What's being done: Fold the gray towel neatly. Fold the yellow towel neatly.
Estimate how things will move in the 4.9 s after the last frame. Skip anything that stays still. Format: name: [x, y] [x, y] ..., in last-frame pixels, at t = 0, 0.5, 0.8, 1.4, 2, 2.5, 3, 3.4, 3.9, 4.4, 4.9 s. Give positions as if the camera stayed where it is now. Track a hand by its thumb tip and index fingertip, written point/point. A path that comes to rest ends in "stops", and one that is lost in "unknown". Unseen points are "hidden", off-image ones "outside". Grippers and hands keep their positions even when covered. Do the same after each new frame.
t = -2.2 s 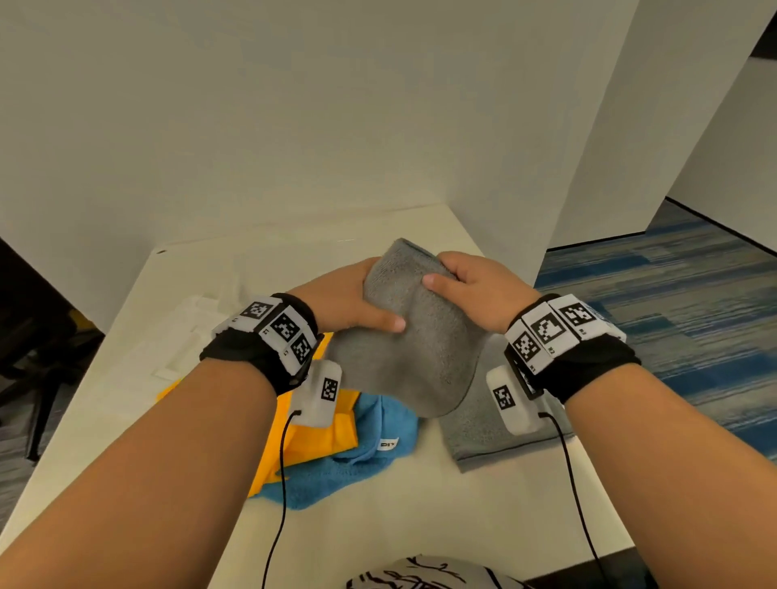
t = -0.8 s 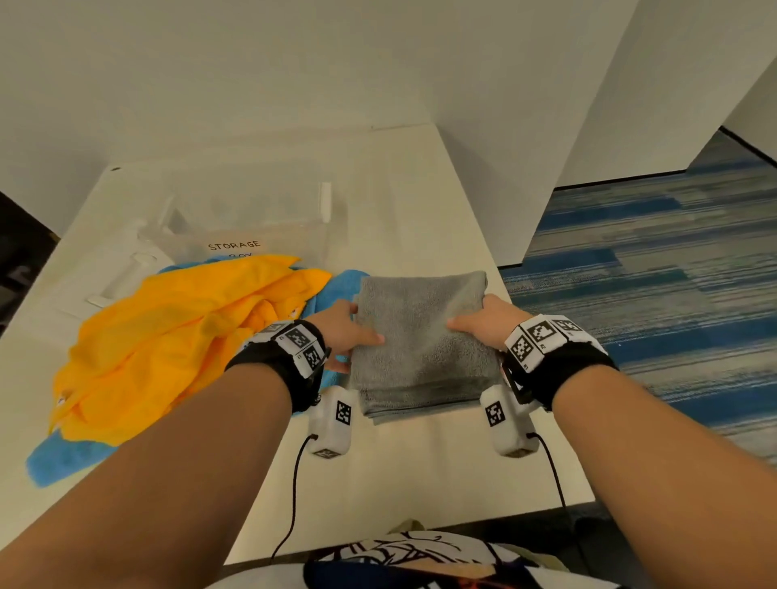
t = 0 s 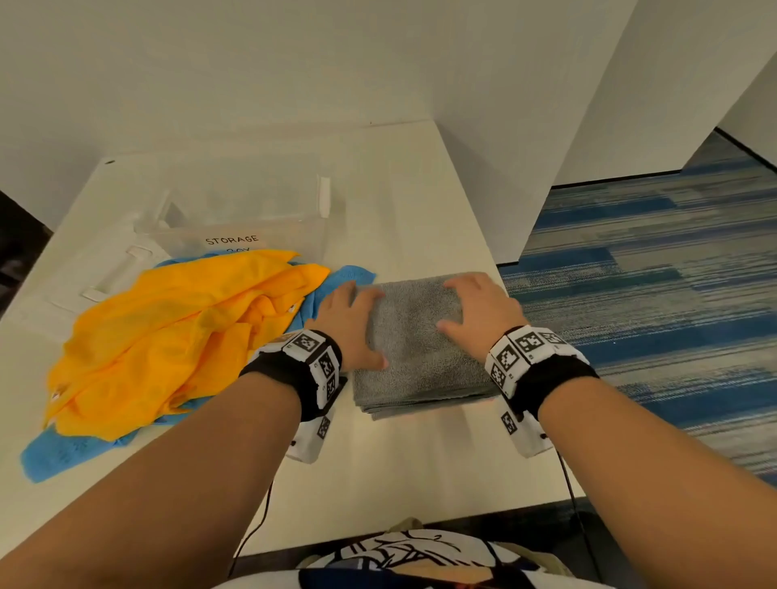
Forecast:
gray towel: [419, 342] [416, 345] [416, 344] [389, 371] stops
yellow towel: [188, 325] [188, 325] [188, 325] [188, 325] [188, 325] [151, 327] [137, 336] [102, 290] [132, 237] [117, 241] [97, 220]
left hand: [391, 366]/[379, 294] [387, 387]/[374, 308] [385, 361]/[374, 310] [290, 299]/[296, 272] [186, 323]/[177, 291] [173, 334]/[181, 307] [161, 298]/[172, 290] [120, 196]/[145, 210] [153, 184]/[152, 186] [129, 136]/[122, 153] [117, 176]/[94, 137]
right hand: [436, 319]/[446, 277] [421, 372]/[448, 302] [416, 353]/[449, 302] [361, 288]/[384, 279] [243, 309]/[265, 292] [173, 333]/[192, 322] [169, 298]/[171, 287] [167, 193]/[138, 185] [175, 150]/[138, 109] [156, 109]/[171, 116] [119, 79]/[144, 88]

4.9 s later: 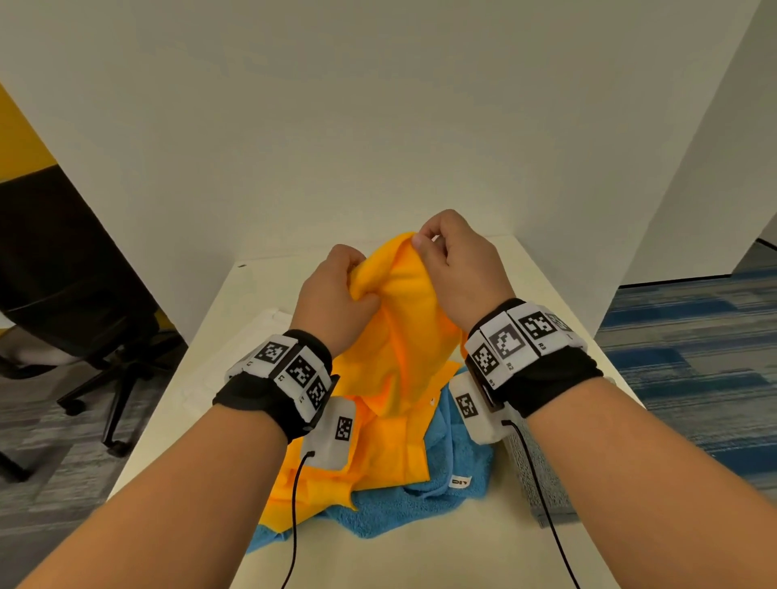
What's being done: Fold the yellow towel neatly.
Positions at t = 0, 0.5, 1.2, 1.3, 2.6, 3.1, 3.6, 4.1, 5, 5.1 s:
yellow towel: [398, 328] [391, 334] [376, 319] [377, 321] [440, 363] [432, 352] [392, 321] [370, 292] [358, 267] [359, 259]
left hand: [371, 291]/[366, 264] [367, 278]/[376, 273] [293, 240]/[295, 242] [286, 244]/[289, 246] [401, 275]/[397, 259] [399, 263]/[411, 277] [348, 295]/[343, 325] [321, 266]/[311, 264] [274, 191]/[289, 189] [278, 176]/[293, 167]
right hand: [419, 231]/[422, 235] [400, 239]/[406, 247] [466, 234]/[459, 238] [480, 231]/[473, 233] [421, 276]/[420, 269] [428, 255]/[409, 248] [422, 209]/[409, 204] [430, 193]/[419, 191] [475, 153]/[465, 145] [486, 142]/[476, 135]

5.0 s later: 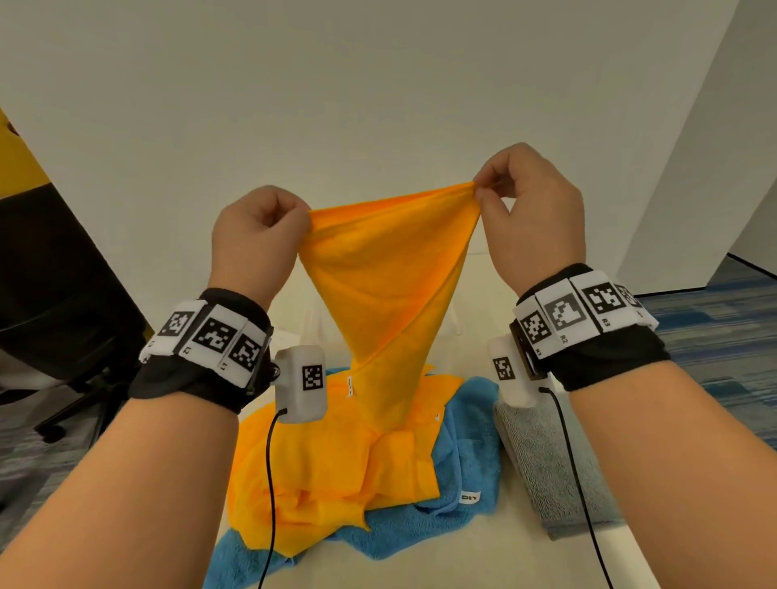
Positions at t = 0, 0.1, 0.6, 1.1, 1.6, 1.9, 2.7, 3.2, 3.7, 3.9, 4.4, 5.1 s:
yellow towel: [388, 289] [390, 282] [391, 304] [385, 316] [391, 346] [388, 339] [381, 339] [379, 324] [364, 319] [367, 318] [356, 319] [342, 322]
left hand: [298, 217]/[314, 214] [305, 203]/[320, 195] [297, 163]/[281, 222] [288, 208]/[289, 224] [383, 253]/[394, 258] [368, 237]/[389, 237] [369, 217]/[387, 220] [369, 213]/[384, 213] [314, 183]/[326, 180] [307, 181]/[317, 178] [258, 200]/[268, 198] [242, 192]/[249, 191]
right hand: [488, 182]/[479, 175] [499, 173]/[489, 166] [480, 182]/[479, 169] [438, 212]/[453, 194] [406, 237]/[415, 218] [401, 262]/[411, 242] [393, 280]/[384, 272] [394, 292]/[399, 288] [417, 325]/[433, 324] [418, 326]/[428, 318] [460, 334]/[472, 334] [449, 351]/[444, 354]

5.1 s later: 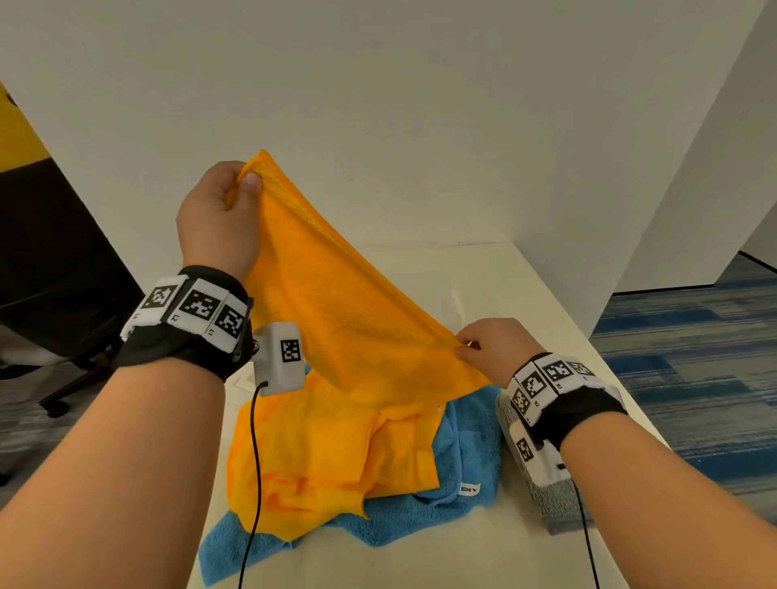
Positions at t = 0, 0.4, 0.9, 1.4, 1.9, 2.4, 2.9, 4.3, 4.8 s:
yellow towel: [346, 310] [346, 311] [352, 304] [370, 294] [395, 347] [411, 353] [415, 354] stops
left hand: [244, 170]/[252, 169] [239, 168]/[246, 165] [219, 190]/[223, 187] [217, 221]/[217, 221] [323, 260]/[319, 273] [413, 293]/[403, 289] [415, 290]/[411, 289] [400, 276]/[402, 291] [400, 273]/[402, 291]
right hand: [455, 342]/[449, 345] [453, 363]/[481, 365] [491, 315]/[506, 318] [516, 267]/[520, 275] [463, 271]/[459, 289] [415, 277]/[416, 280] [419, 281]/[412, 280] [410, 283]/[407, 273] [407, 291]/[401, 274]

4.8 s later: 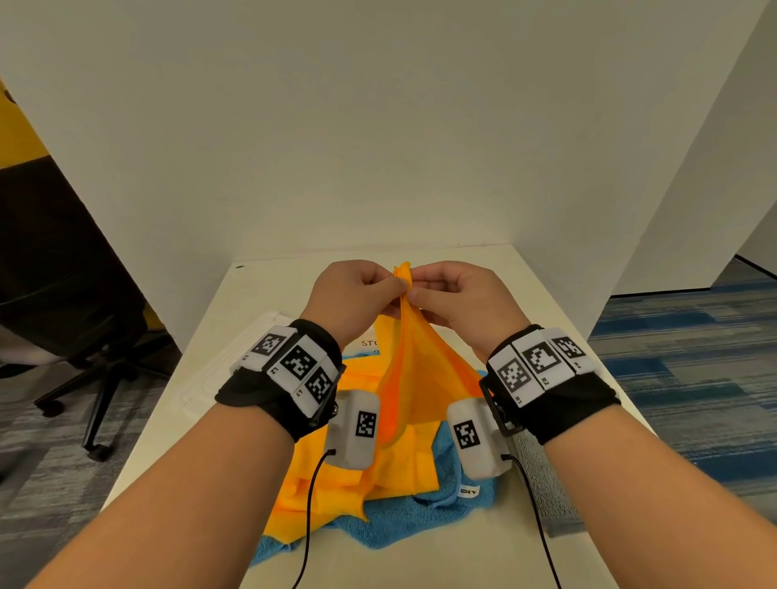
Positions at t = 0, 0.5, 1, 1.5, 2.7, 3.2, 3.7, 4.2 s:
yellow towel: [419, 362] [421, 361] [424, 360] [419, 363] [390, 337] [395, 339] [399, 397] [499, 382]
left hand: [402, 275]/[404, 292] [404, 273]/[404, 286] [404, 265]/[405, 291] [397, 275]/[404, 293] [384, 273]/[389, 279] [375, 274]/[379, 279] [408, 343]/[402, 309] [429, 318]/[420, 325]
right hand: [410, 293]/[404, 276] [410, 291]/[410, 275] [411, 289]/[402, 274] [410, 298]/[404, 279] [414, 304]/[422, 298] [454, 293]/[466, 322] [438, 325]/[444, 346] [547, 319]/[553, 357]

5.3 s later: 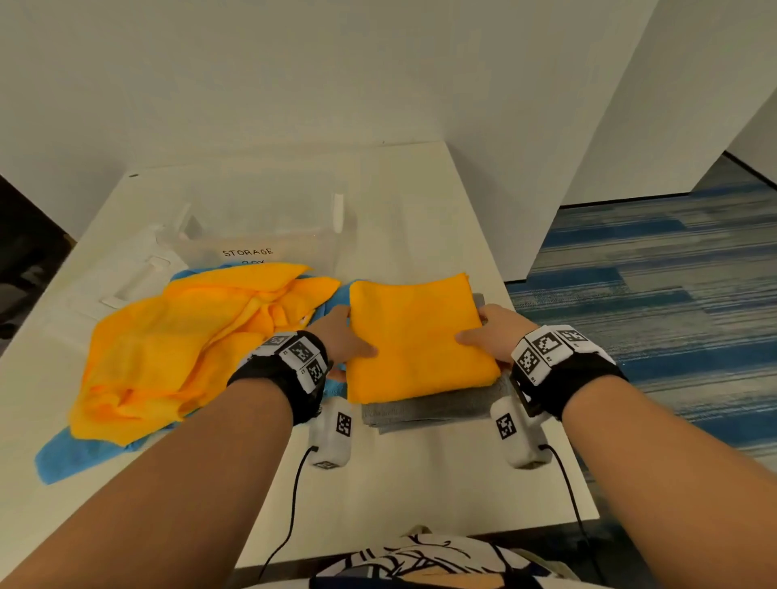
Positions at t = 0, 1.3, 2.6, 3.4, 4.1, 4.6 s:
yellow towel: [416, 338] [362, 363] stops
yellow towel: [194, 340] [194, 340] [161, 342] [44, 203] [14, 160] [103, 284]
left hand: [381, 351]/[357, 318] [318, 330]/[305, 299] [164, 302]/[168, 301] outside outside [85, 130]/[80, 114]
right hand: [454, 333]/[473, 320] [409, 302]/[427, 277] [217, 296]/[241, 282] [211, 157]/[225, 177] outside/[302, 56] [194, 102]/[224, 149]

